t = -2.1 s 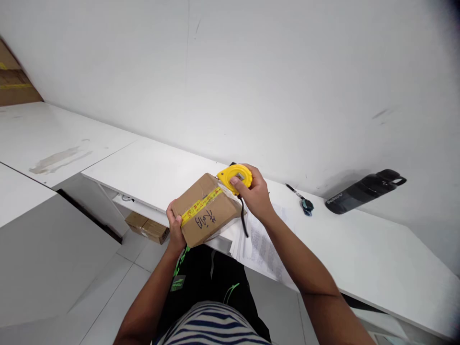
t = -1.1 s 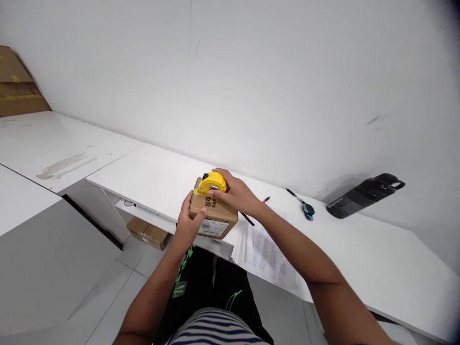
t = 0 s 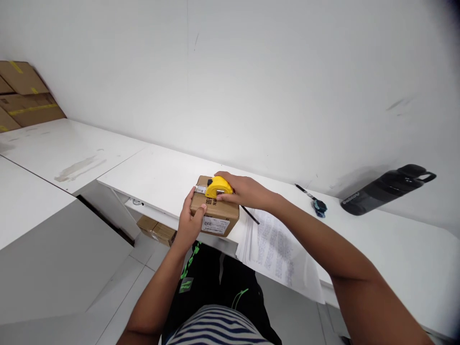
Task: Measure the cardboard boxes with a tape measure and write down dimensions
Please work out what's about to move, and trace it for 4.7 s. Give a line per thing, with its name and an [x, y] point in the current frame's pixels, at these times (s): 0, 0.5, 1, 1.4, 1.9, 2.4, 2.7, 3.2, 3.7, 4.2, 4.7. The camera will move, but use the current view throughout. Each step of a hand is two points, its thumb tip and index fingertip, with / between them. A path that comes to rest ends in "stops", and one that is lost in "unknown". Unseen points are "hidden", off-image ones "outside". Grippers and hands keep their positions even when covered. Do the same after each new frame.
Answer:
small cardboard box with yellow tape: [216, 209] [216, 202] [216, 203] [215, 203] [214, 203] [213, 203] [213, 204] [216, 208] [217, 212] [217, 185] [218, 174]
yellow tape measure: [218, 187] [252, 191] [259, 192] [260, 191] [269, 194] [269, 194] [265, 193] [225, 186] [209, 184] [251, 240] [284, 269]
left hand: [203, 203]/[195, 187] [204, 199]/[194, 184] [204, 199]/[194, 184] [204, 199]/[195, 184] [205, 199]/[195, 184] [205, 199]/[194, 183] [204, 199]/[194, 184] [203, 201]/[195, 186] [202, 202]/[194, 187] [213, 179]/[203, 168] [284, 267]/[287, 253]
right hand: [217, 196]/[213, 180] [251, 201]/[245, 185] [259, 201]/[252, 186] [260, 202]/[253, 187] [270, 204]/[264, 190] [271, 204]/[264, 191] [266, 201]/[260, 188] [224, 195]/[224, 180] [205, 193]/[207, 178] [246, 252]/[254, 228] [286, 281]/[279, 258]

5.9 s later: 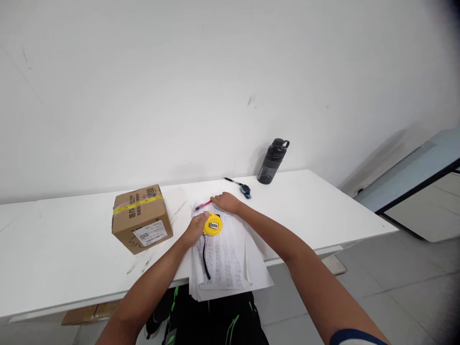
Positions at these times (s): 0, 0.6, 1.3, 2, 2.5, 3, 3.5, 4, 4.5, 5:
yellow tape measure: [212, 225] [206, 217] [205, 219] [206, 219] [207, 224] [208, 224] [207, 222] [207, 223] [208, 222] [219, 238]
red pen: [204, 204] [247, 209] [247, 210] [247, 211] [247, 209] [247, 209] [250, 208] [250, 208] [252, 211] [220, 221]
left hand: [209, 214]/[214, 222] [201, 208]/[206, 204] [197, 203]/[203, 211] [197, 205]/[201, 210] [202, 208]/[204, 213] [203, 208]/[205, 213] [202, 208]/[202, 211] [200, 214]/[204, 211] [201, 213]/[204, 211] [211, 229]/[213, 225]
right hand: [218, 204]/[214, 203] [232, 207]/[235, 217] [233, 210]/[239, 218] [234, 210]/[239, 218] [234, 209]/[239, 218] [235, 208]/[240, 218] [236, 207]/[240, 217] [237, 204]/[239, 215] [239, 202]/[239, 207] [228, 230]/[226, 214]

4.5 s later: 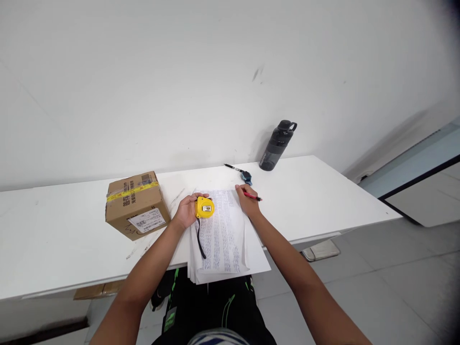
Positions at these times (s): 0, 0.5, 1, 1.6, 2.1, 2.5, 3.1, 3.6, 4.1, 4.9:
small cardboard box with yellow tape: [137, 205] [137, 205] [137, 205] [139, 238] [152, 241] [154, 238] [150, 240] [151, 241] [158, 244] [158, 232]
yellow tape measure: [205, 207] [216, 224] [222, 293] [142, 210] [113, 222] [104, 220] [139, 218] [120, 217] [120, 221] [187, 222]
red pen: [251, 196] [217, 204] stops
left hand: [197, 198]/[201, 196] [208, 215]/[209, 211] [174, 241]/[165, 199] [172, 276]/[166, 243] [173, 249]/[171, 239] [172, 250]/[170, 241] [170, 248]/[167, 240] [163, 246]/[159, 242] [126, 241]/[109, 222] [113, 236]/[119, 222]
right hand: [238, 187]/[237, 192] [225, 216]/[224, 200] [227, 286]/[211, 283] [129, 223]/[146, 194] [111, 237]/[115, 211] [102, 236]/[104, 212] [137, 232]/[139, 209] [113, 232]/[117, 207] [115, 236]/[120, 211] [185, 235]/[187, 212]

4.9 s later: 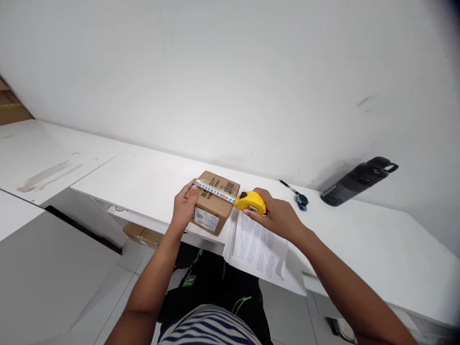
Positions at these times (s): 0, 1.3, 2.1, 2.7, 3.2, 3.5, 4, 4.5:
small cardboard box with yellow tape: [214, 202] [215, 220] [220, 214] [218, 215] [216, 214] [203, 208] [201, 219] [200, 213]
yellow tape measure: [250, 202] [210, 181] [253, 227] [258, 190] [246, 190] [215, 178] [180, 189] [203, 195]
left hand: [197, 186]/[197, 180] [199, 195]/[194, 185] [203, 193]/[201, 185] [201, 191]/[199, 186] [190, 194]/[188, 197] [183, 194]/[187, 192] [183, 210]/[175, 197] [182, 206]/[176, 193]
right hand: [247, 210]/[250, 195] [206, 186]/[207, 170] [248, 232]/[251, 210] [262, 184]/[257, 187] [254, 184]/[238, 189] [215, 173]/[217, 176] [177, 195]/[174, 178] [201, 202]/[198, 188]

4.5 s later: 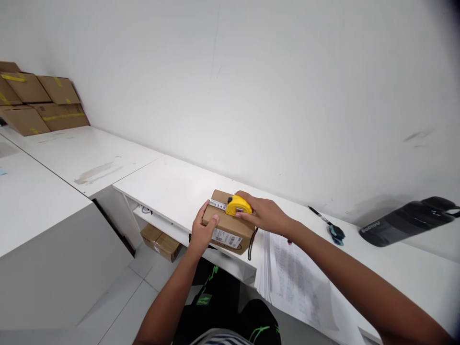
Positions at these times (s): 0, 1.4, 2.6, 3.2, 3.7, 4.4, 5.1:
small cardboard box with yellow tape: [230, 223] [226, 222] [239, 186] stops
yellow tape measure: [239, 206] [231, 202] [311, 292] [316, 225] [302, 245] stops
red pen: [290, 241] [290, 241] [290, 241] [290, 241] [290, 241] [334, 239] [348, 244]
left hand: [216, 214]/[209, 201] [216, 213]/[208, 199] [322, 315]/[309, 292] [324, 228]/[313, 227] [305, 245]/[298, 244] [302, 246]/[292, 242] [299, 250]/[302, 240]
right hand: [238, 212]/[234, 198] [227, 211]/[228, 194] [329, 308]/[309, 286] [319, 294]/[318, 290] [332, 265]/[333, 280] [325, 226]/[320, 231] [325, 231]/[325, 242]

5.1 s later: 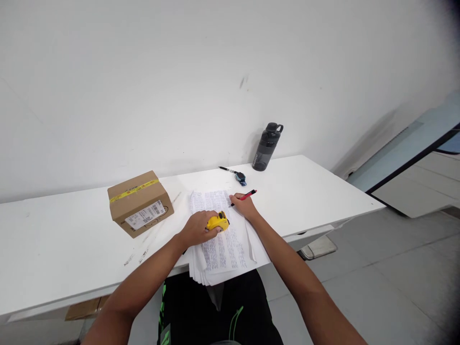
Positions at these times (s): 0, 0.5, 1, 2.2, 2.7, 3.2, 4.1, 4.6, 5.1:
yellow tape measure: [218, 222] [217, 221] [217, 219] [217, 221] [217, 222] [217, 222] [195, 204] [190, 196] [206, 211]
red pen: [244, 197] [246, 197] [246, 196] [248, 195] [248, 197] [247, 197] [240, 197] [212, 196] hidden
left hand: [218, 229]/[219, 216] [217, 225]/[220, 210] [216, 224]/[218, 207] [216, 222]/[220, 208] [216, 223]/[220, 208] [216, 224]/[221, 208] [189, 198]/[196, 192] [186, 195]/[186, 186] [201, 225]/[179, 187]
right hand: [231, 196]/[235, 204] [232, 195]/[236, 203] [233, 196]/[238, 203] [235, 196]/[240, 203] [236, 192]/[239, 201] [235, 190]/[236, 200] [232, 194]/[231, 190] [227, 197]/[227, 183] [214, 204]/[206, 193]

